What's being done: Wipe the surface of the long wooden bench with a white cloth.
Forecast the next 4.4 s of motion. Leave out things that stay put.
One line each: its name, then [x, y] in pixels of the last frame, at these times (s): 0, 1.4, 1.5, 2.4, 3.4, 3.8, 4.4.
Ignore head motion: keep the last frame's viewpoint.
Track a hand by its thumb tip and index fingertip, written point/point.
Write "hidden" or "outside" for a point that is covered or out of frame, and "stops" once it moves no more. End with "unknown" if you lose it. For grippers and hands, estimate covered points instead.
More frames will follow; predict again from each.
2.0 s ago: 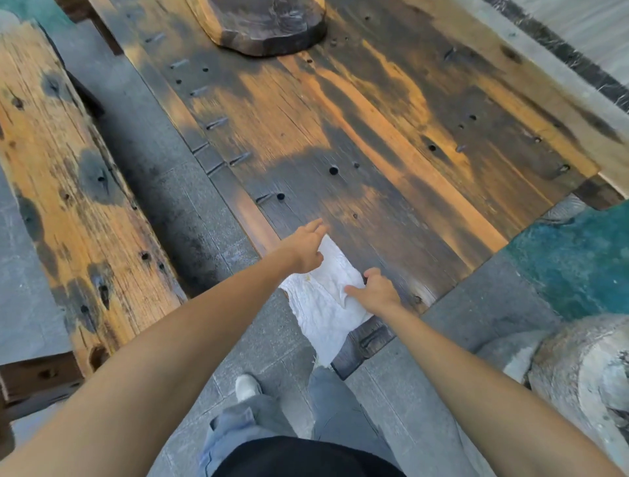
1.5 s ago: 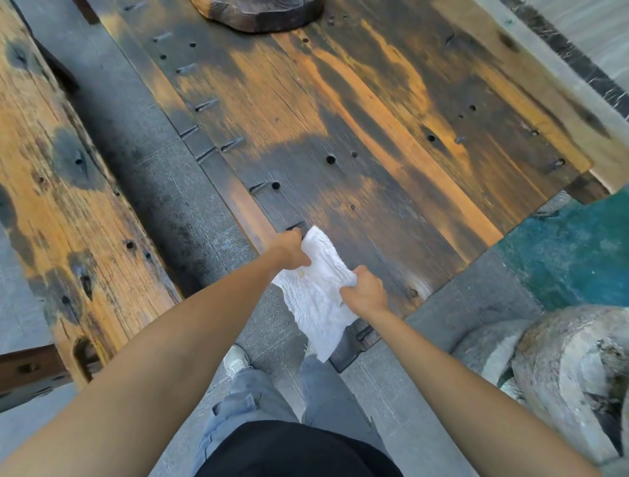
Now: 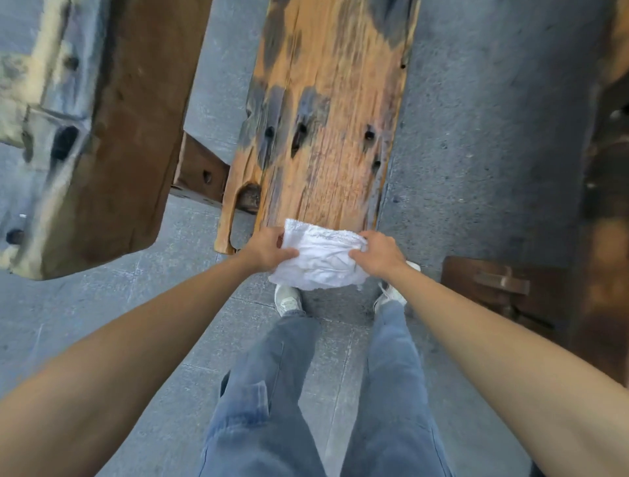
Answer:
white cloth: [319, 256] [354, 170] [353, 213] [369, 112] [270, 130] [322, 94] [315, 47]
left hand: [297, 251]/[285, 250] [339, 180]/[335, 158] [339, 225]/[338, 204] [358, 124]/[353, 106] [259, 135]/[238, 131] [324, 93]/[301, 85] [306, 37]/[285, 32]
right hand: [352, 249]/[356, 231] [350, 174]/[354, 153] [351, 224]/[357, 202] [365, 113]/[370, 93] [262, 129]/[248, 117] [324, 89]/[311, 75] [312, 41]/[302, 18]

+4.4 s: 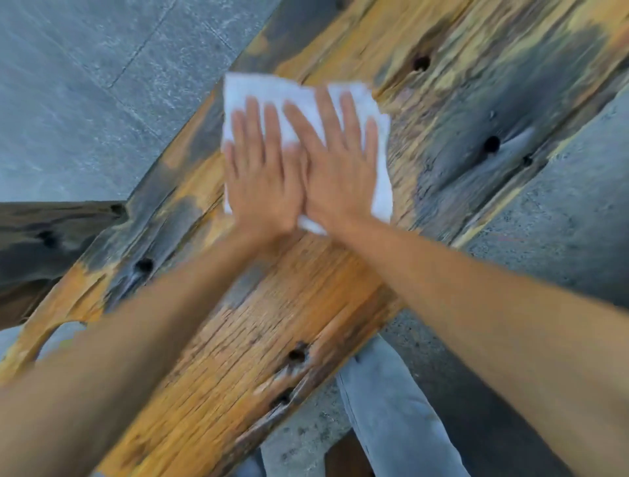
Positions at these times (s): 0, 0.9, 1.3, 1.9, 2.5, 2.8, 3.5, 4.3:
white cloth: [307, 152] [397, 235] outside outside [474, 208] [479, 173] outside outside
left hand: [284, 146]/[257, 110] [397, 244]/[373, 205] outside outside [485, 236]/[451, 205] [495, 185]/[466, 149] outside outside
right hand: [298, 150]/[298, 102] [395, 245]/[404, 204] outside outside [474, 249]/[490, 187] [484, 198]/[506, 152] outside [618, 58]/outside

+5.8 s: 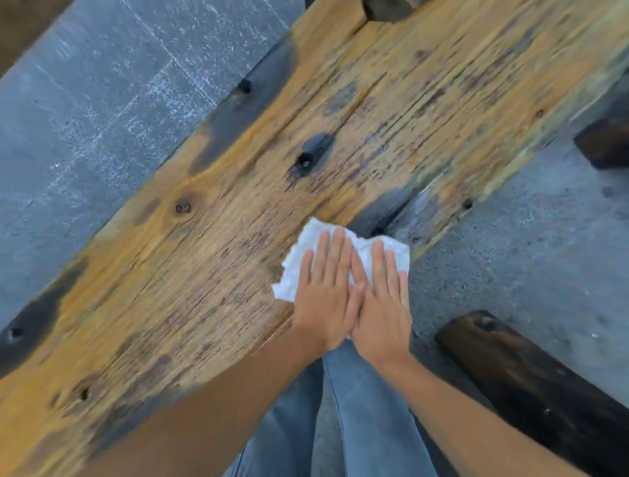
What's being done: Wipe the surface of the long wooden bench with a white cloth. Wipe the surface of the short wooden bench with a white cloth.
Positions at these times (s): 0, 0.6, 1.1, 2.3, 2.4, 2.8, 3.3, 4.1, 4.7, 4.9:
white cloth: [342, 272] [353, 221] [342, 45] [515, 38] outside outside outside outside outside outside
left hand: [355, 280]/[341, 240] [356, 202]/[353, 167] [320, 6]/outside [522, 4]/outside outside outside outside outside outside outside
right hand: [356, 290]/[362, 252] [354, 215]/[375, 178] [334, 15]/outside [524, 20]/outside outside outside outside outside outside outside

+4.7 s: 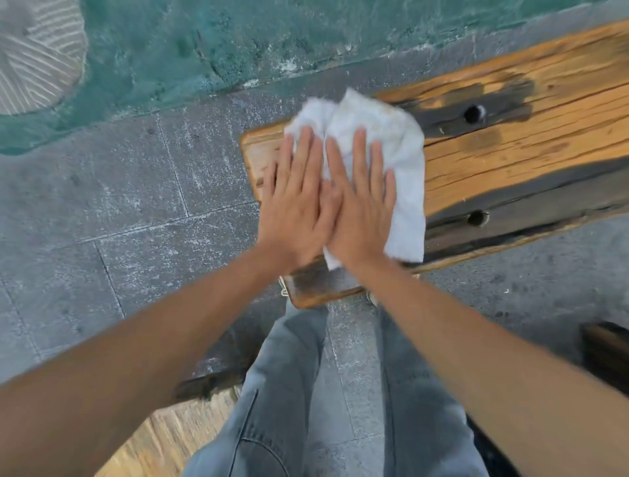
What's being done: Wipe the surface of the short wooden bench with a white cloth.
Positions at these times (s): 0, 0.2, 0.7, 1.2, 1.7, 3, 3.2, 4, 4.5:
white cloth: [362, 177] [365, 138] [371, 228] [376, 252] [378, 198] [358, 232] [368, 215] [504, 206] outside
left hand: [330, 188]/[313, 141] [310, 53]/[302, 75] [330, 230]/[318, 200] [384, 217]/[396, 219] [266, 169]/[239, 208] [350, 291]/[338, 246] [375, 213]/[362, 175] [530, 247]/[521, 207] outside
right hand: [330, 181]/[341, 142] [325, 114]/[334, 80] [347, 286]/[350, 248] [385, 273]/[412, 230] [491, 256]/[520, 252] [347, 275]/[364, 237] [373, 204]/[390, 167] [541, 226]/[562, 195] outside

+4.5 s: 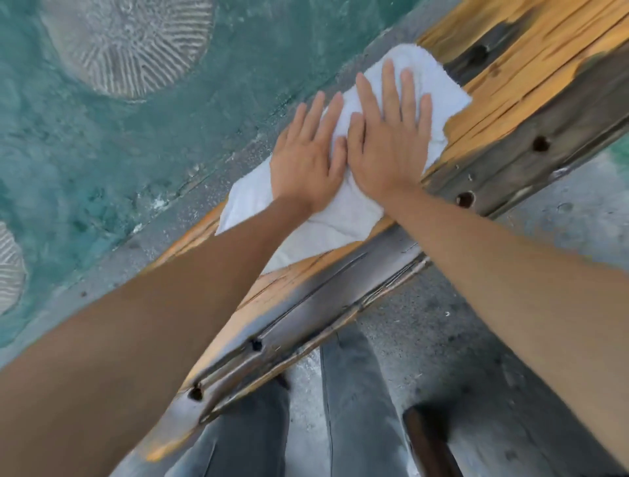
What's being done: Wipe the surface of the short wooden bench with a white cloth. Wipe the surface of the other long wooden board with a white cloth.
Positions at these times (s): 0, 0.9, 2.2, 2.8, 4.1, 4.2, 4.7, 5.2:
white cloth: [344, 167] [382, 209] [395, 204] [368, 247] outside outside outside outside
left hand: [336, 137]/[333, 101] [412, 189]/[415, 153] [391, 241]/[412, 208] [469, 146]/[465, 115] outside outside outside outside
right hand: [365, 115]/[370, 77] [428, 199]/[449, 163] [405, 266]/[443, 241] [461, 241]/[465, 228] outside outside outside outside

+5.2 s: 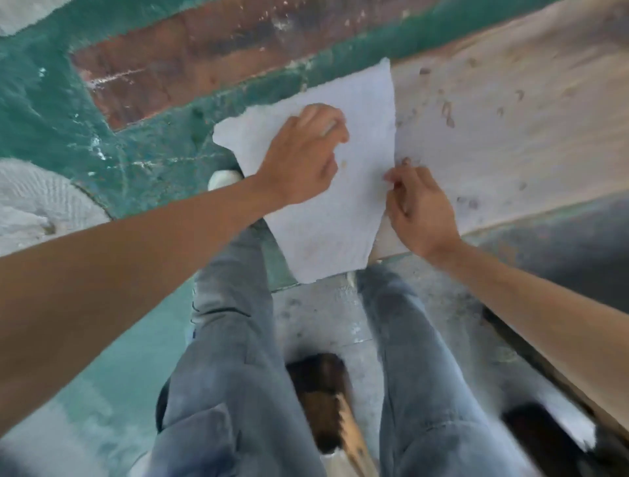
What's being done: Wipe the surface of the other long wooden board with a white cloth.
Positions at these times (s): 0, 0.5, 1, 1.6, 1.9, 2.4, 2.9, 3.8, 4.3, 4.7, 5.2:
white cloth: [319, 172] [333, 166] [331, 183] [387, 169] [531, 126] [584, 112] [598, 110] [594, 110] [477, 143] outside outside
left hand: [322, 156]/[334, 140] [304, 153]/[337, 141] [323, 177]/[358, 158] [412, 165]/[448, 142] [563, 124]/[606, 97] [620, 103]/outside [620, 100]/outside [617, 100]/outside [462, 143]/[509, 120] outside outside
right hand: [397, 192]/[392, 176] [325, 203]/[359, 202] [322, 214]/[355, 217] [410, 191]/[444, 201] [567, 148]/[608, 153] [624, 123]/outside [619, 125]/outside [617, 129]/outside [471, 169]/[510, 169] outside outside

